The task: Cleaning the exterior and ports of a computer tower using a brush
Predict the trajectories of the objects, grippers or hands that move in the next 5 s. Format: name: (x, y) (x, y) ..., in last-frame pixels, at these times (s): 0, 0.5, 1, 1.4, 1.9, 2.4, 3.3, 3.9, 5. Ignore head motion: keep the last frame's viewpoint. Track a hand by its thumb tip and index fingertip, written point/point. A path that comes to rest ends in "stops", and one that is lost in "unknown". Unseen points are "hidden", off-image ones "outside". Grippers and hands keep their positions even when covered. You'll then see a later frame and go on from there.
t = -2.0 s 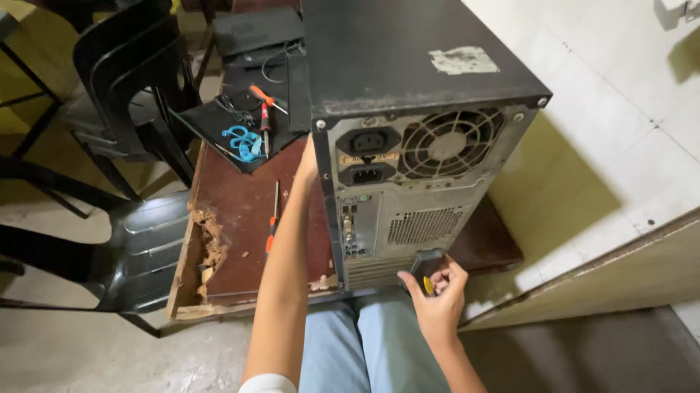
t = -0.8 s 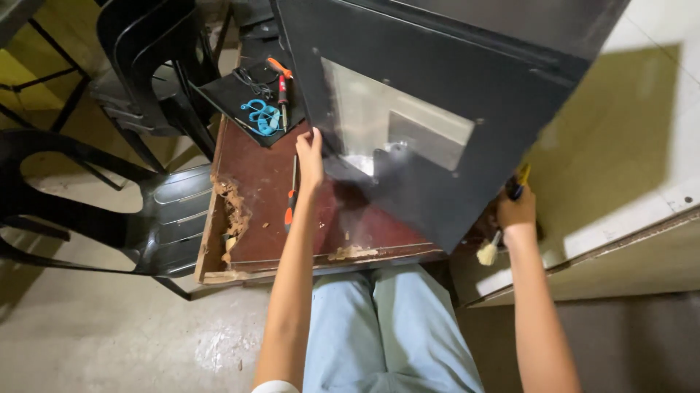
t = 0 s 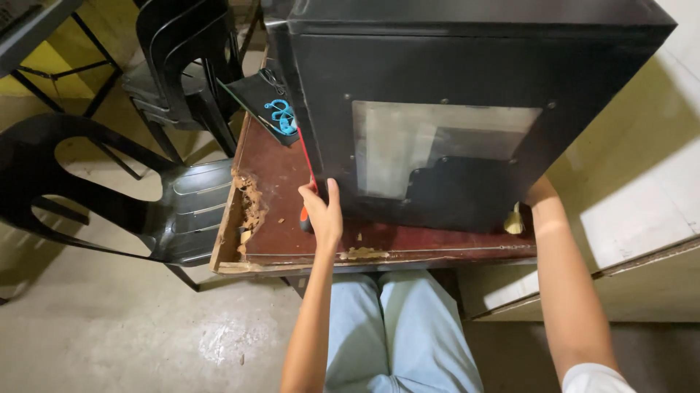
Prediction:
paintbrush with blue and yellow handle: (515, 216) (582, 201) (592, 113) (360, 107) (687, 146) (316, 165) (337, 161) (368, 177) (381, 210)
left hand: (333, 178)/(319, 182) (316, 198)/(319, 187) (321, 198)/(331, 187) (317, 198)/(328, 188) (318, 198)/(327, 188) (320, 195)/(330, 188) stops
right hand: (527, 145)/(525, 151) (594, 165)/(585, 164) (596, 97)/(579, 92) (348, 84)/(336, 89) outside/(696, 111) (301, 151)/(302, 152) (318, 161)/(321, 154) (355, 174)/(359, 160) (374, 203)/(375, 204)

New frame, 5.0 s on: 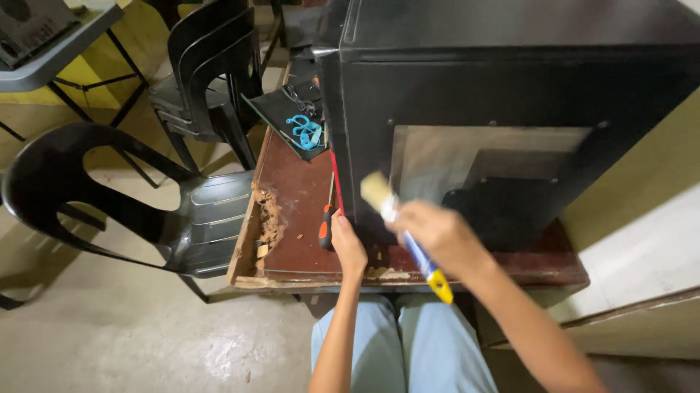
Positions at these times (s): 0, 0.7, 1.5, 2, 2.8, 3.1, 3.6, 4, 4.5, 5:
black computer tower: (492, 129) (492, 129) (494, 165) (498, 160) (511, 157) stops
paintbrush with blue and yellow handle: (407, 238) (629, 279) (554, 280) (563, 286) (475, 259) (431, 324) (500, 241) (464, 320) (545, 250) (526, 303)
left hand: (339, 215)/(349, 206) (336, 221)/(346, 210) (336, 245)/(347, 235) (336, 253)/(349, 243) (340, 236)/(349, 225) (341, 236)/(349, 225) (339, 238)/(348, 224) (341, 238)/(348, 224) (340, 237)/(344, 225) (338, 240)/(344, 228)
right hand: (400, 230)/(401, 231) (612, 256)/(628, 236) (533, 277)/(545, 249) (543, 275)/(556, 251) (455, 243)/(461, 216) (416, 303)/(414, 300) (475, 228)/(478, 191) (450, 298)/(439, 282) (526, 228)/(538, 199) (501, 266)/(497, 244)

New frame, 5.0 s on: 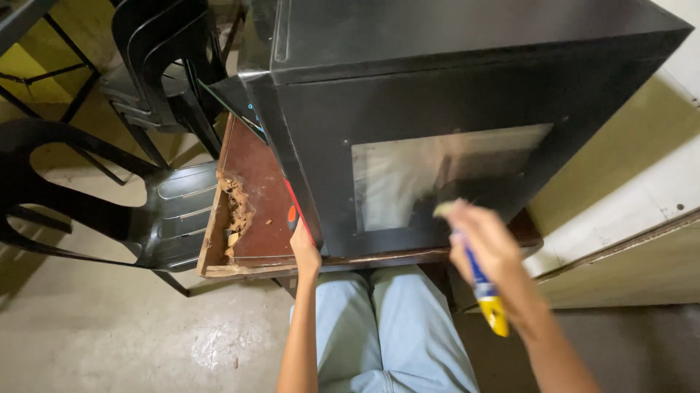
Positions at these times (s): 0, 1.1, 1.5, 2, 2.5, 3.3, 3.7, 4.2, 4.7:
paintbrush with blue and yellow handle: (472, 267) (637, 182) (496, 284) (630, 201) (456, 299) (353, 299) (536, 282) (395, 291) (557, 274)
right hand: (449, 236)/(446, 215) (603, 158)/(621, 124) (480, 269)/(478, 245) (600, 176)/(617, 135) (444, 285)/(441, 264) (343, 291)/(340, 268) (528, 263)/(534, 254) (385, 281)/(382, 258) (552, 251)/(549, 250)

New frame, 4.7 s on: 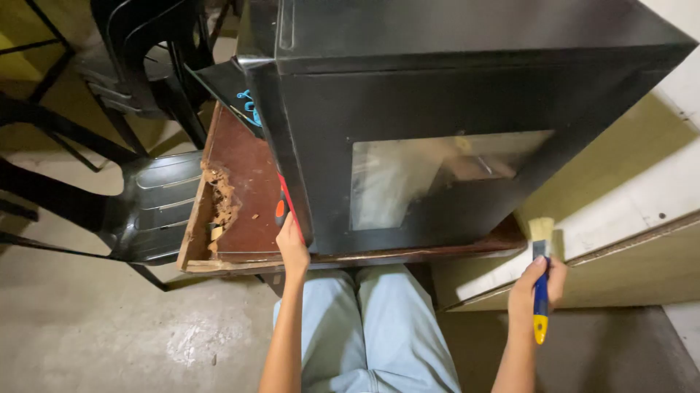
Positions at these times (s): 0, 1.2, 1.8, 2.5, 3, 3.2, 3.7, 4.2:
paintbrush with blue and yellow handle: (540, 281) (416, 280) (539, 256) (538, 248) (440, 258) (416, 292) (337, 244) (294, 235)
left hand: (296, 220)/(301, 207) (295, 223)/(299, 210) (295, 221)/(301, 209) (295, 221)/(303, 212) (294, 225)/(288, 207) (374, 256)/(375, 226) (353, 229)/(357, 215) (329, 207)/(304, 197)
right hand: (537, 257)/(534, 257) (401, 268)/(402, 249) (532, 223)/(535, 221) (525, 221)/(521, 213) (430, 249)/(435, 223) (391, 275)/(393, 253) (398, 272)/(429, 216) (469, 121)/(542, 45)

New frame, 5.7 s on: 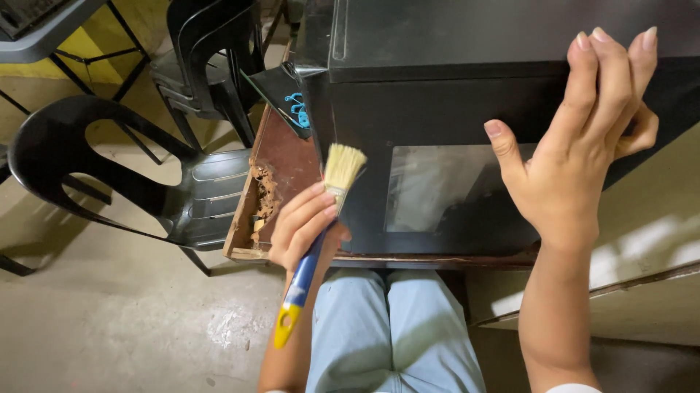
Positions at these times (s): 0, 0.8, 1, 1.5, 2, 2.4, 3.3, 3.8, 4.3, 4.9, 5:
paintbrush with blue and yellow handle: (315, 242) (365, 236) (397, 253) (361, 206) (367, 246) (404, 253) (336, 233) (396, 258) (400, 260) (422, 221) (435, 236)
left hand: (353, 225)/(336, 212) (394, 218)/(391, 206) (411, 252)/(411, 238) (402, 199)/(389, 182) (410, 227)/(398, 211) (427, 237)/(427, 227) (374, 209)/(362, 201) (415, 236)/(421, 224) (422, 238)/(423, 231) (453, 204)/(446, 194) (462, 215)/(457, 209)
right hand: (484, 112)/(578, 41) (482, 110)/(576, 42) (479, 108)/(574, 40) (486, 108)/(580, 36) (445, 206)/(445, 184) (455, 218)/(457, 198) (461, 224)/(476, 196) (462, 225)/(475, 198) (463, 225)/(472, 199) (529, 212)/(574, 197) (562, 207)/(625, 194)

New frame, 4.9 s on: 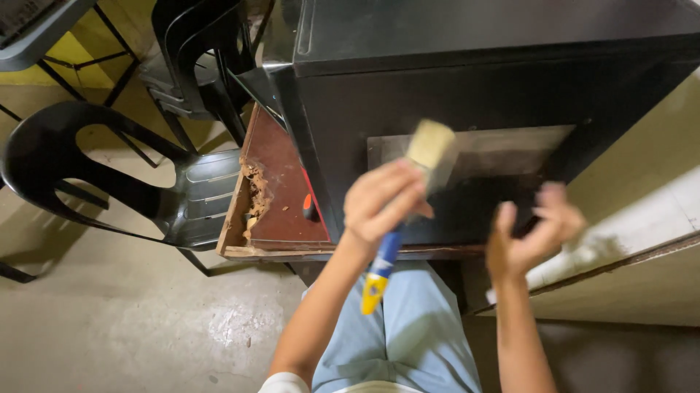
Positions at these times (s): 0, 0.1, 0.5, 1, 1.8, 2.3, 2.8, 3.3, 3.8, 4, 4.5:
paintbrush with blue and yellow handle: (401, 216) (417, 230) (418, 244) (379, 228) (365, 254) (305, 229) (332, 270) (306, 222) (326, 266) (311, 257) (331, 266)
left hand: (431, 198)/(423, 188) (442, 208)/(435, 202) (433, 224)/(444, 223) (408, 214)/(399, 200) (371, 231)/(369, 231) (344, 199)/(326, 198) (342, 256)/(336, 255) (332, 204)/(314, 210) (344, 251)/(335, 248) (341, 228)/(323, 234) (355, 247)/(342, 246)
right hand: (511, 203)/(552, 185) (542, 195)/(602, 179) (544, 183)/(560, 165) (544, 186)/(559, 168) (560, 191)/(567, 173) (560, 193)/(561, 178) (561, 196)/(566, 178) (559, 193)/(550, 183) (557, 193)/(563, 175) stops

